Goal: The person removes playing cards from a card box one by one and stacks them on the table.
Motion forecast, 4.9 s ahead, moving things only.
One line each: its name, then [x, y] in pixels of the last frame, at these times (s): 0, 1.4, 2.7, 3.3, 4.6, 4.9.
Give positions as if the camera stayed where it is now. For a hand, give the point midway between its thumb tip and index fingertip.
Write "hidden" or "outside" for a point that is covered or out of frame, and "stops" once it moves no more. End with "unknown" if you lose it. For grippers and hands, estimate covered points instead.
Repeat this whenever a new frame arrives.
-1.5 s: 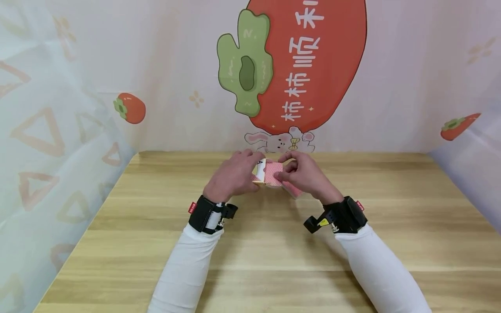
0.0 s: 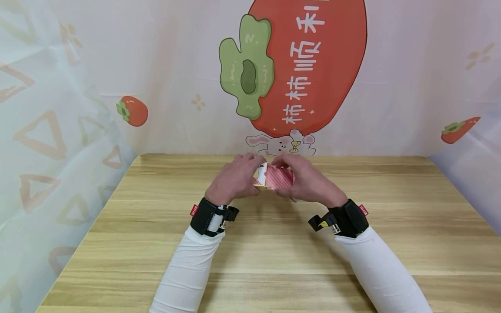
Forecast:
white and yellow card box: [259, 175] [250, 168] [250, 167] [251, 167] [257, 171] [261, 173]
red-backed playing card: [279, 177] [290, 173] [289, 181] [289, 181] hidden hidden
left hand: [258, 179] [247, 171] [247, 170] [248, 170] [254, 175] [259, 176]
right hand: [270, 180] [286, 178] [285, 185] [286, 185] [266, 172] [266, 176]

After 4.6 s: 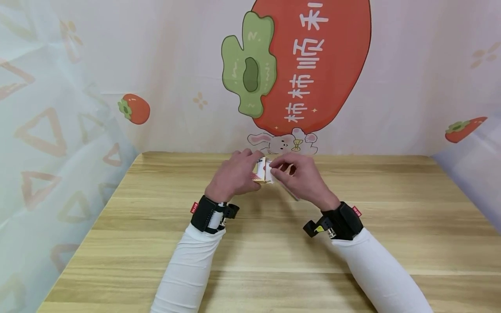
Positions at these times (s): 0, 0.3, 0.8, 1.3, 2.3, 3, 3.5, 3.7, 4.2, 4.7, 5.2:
red-backed playing card: hidden hidden [273, 170] [275, 172] [280, 176] [281, 175] [294, 166] [295, 169] [291, 176] stops
right hand: [269, 171] [268, 175] [270, 176] [276, 170] [268, 179] [277, 178] [290, 171] [291, 173] [287, 181] stops

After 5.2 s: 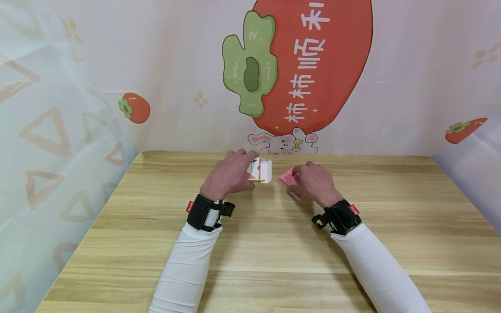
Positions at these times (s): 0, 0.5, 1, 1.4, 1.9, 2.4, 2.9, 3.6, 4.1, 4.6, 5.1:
red-backed playing card: hidden hidden hidden hidden hidden hidden [274, 171] [275, 170] [279, 176] [280, 174] [291, 167]
left hand: [251, 173] [252, 174] [251, 174] [252, 174] [257, 176] [263, 177] [259, 173] [254, 172] [257, 177] [255, 175] [249, 172]
right hand: [287, 184] [287, 185] [288, 185] [285, 171] [268, 173] [269, 176] [273, 169] [281, 163] [269, 177] [274, 178] [286, 170]

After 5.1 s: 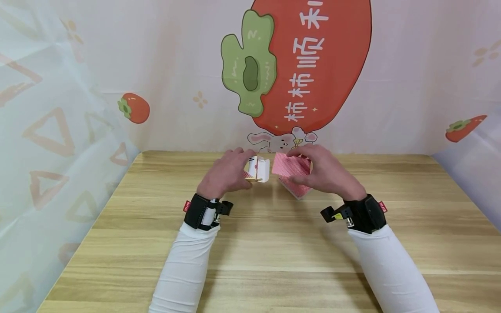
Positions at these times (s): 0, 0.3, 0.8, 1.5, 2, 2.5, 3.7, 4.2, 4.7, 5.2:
white and yellow card box: [252, 168] [250, 166] [250, 165] [251, 165] [251, 166] [252, 166] [263, 171] stops
red-backed playing card: [290, 166] [296, 163] [291, 174] [291, 177] [291, 178] [291, 179] hidden hidden hidden hidden
left hand: [249, 172] [246, 170] [246, 169] [247, 169] [248, 170] [249, 170] [262, 175] stops
right hand: [286, 170] [293, 167] [288, 180] [287, 183] [288, 184] [288, 184] [267, 175] [268, 174] [269, 173] [269, 179]

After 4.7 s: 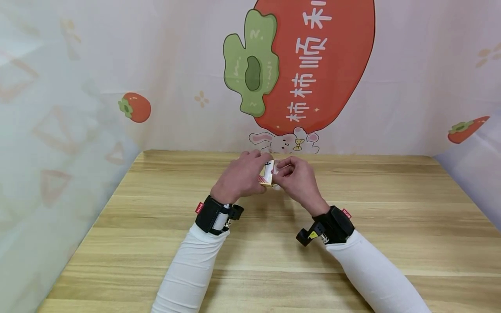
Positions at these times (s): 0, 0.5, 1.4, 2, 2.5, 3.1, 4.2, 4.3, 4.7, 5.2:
white and yellow card box: [266, 172] [267, 174] [258, 168] [259, 169] [265, 173] [258, 170] [252, 164] stops
red-backed playing card: hidden hidden [276, 170] [277, 171] [284, 176] [291, 174] [294, 170] [293, 172] [292, 177] [292, 178]
left hand: [265, 177] [265, 177] [256, 171] [257, 174] [263, 177] [255, 173] [248, 168] stops
right hand: [271, 174] [270, 179] [279, 172] [276, 170] [274, 181] [286, 179] [290, 177] [290, 179] [289, 184] [289, 185]

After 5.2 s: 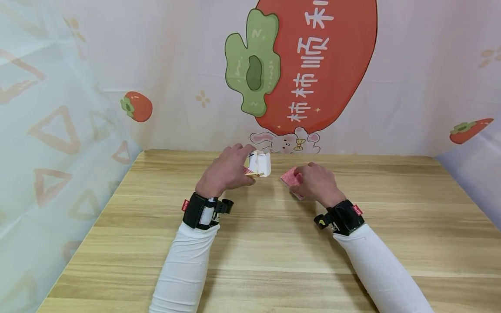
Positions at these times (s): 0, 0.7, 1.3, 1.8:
white and yellow card box: [253, 163] [254, 164] [256, 162] [252, 178]
left hand: [250, 168] [251, 168] [257, 167] [251, 180]

